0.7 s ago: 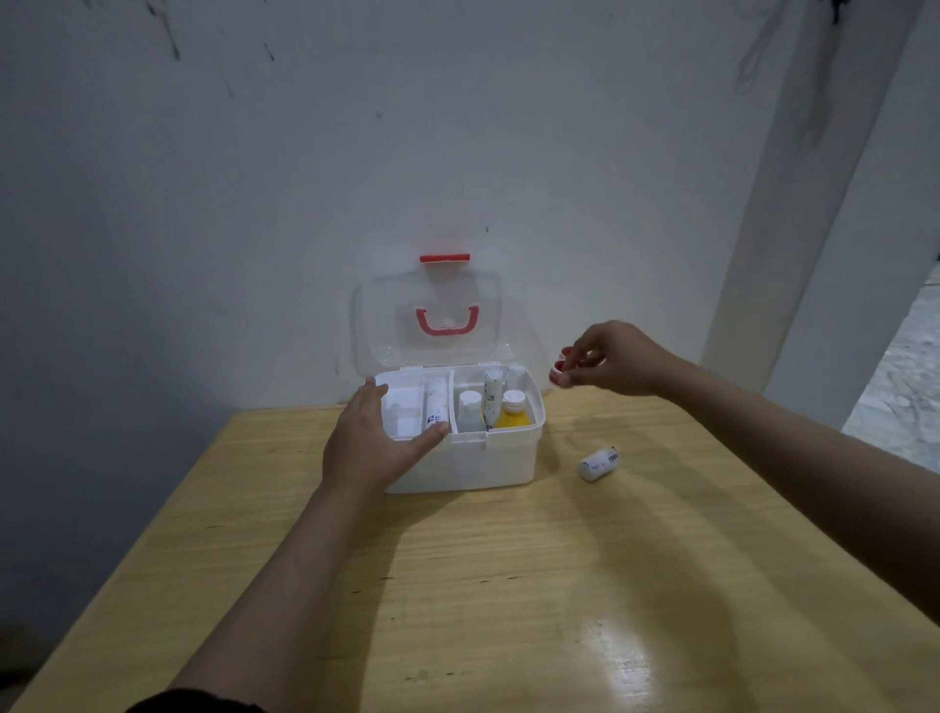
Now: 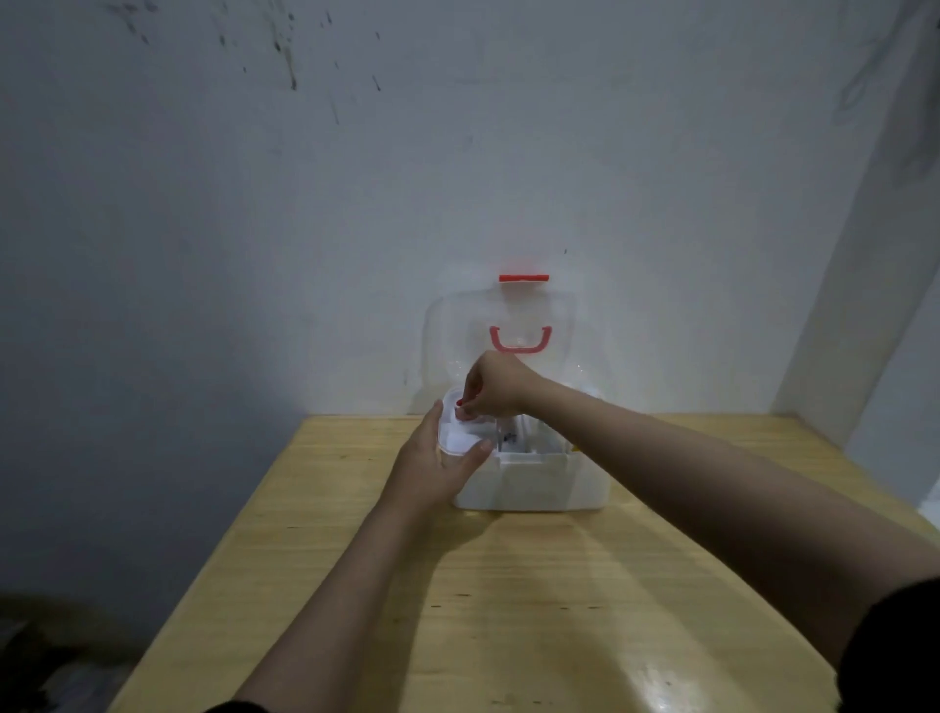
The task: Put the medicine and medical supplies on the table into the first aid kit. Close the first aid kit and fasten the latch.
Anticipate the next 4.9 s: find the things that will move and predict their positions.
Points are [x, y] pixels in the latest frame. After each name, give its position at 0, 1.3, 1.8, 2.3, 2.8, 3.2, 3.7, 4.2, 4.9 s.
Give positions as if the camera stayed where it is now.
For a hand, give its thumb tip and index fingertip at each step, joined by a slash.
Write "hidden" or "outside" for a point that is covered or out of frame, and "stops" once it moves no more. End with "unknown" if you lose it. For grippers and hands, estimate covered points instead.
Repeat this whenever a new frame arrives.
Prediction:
small white wrapped bandage roll: hidden [675, 493] [612, 386] [479, 423] [471, 433] [471, 433] [471, 433] hidden hidden
clear first aid kit lid with red handle and latch: [511, 332] [511, 332] [511, 332] [511, 332] [512, 335] [514, 335] [524, 376] [527, 405] [525, 416]
left hand: [489, 438]/[447, 393] [487, 440]/[454, 400] [491, 442]/[446, 398] [495, 442]/[455, 401] [495, 445]/[469, 406] [496, 445]/[445, 395] [496, 444]/[410, 375] [510, 450]/[492, 401] [484, 436]/[494, 410]
right hand: [453, 411]/[465, 406] [668, 499]/[663, 482] [611, 397]/[609, 373] [483, 423]/[476, 406] [553, 305]/[563, 279] [561, 318]/[571, 282] [586, 421]/[585, 380] [572, 423]/[574, 396] [549, 440]/[553, 399]

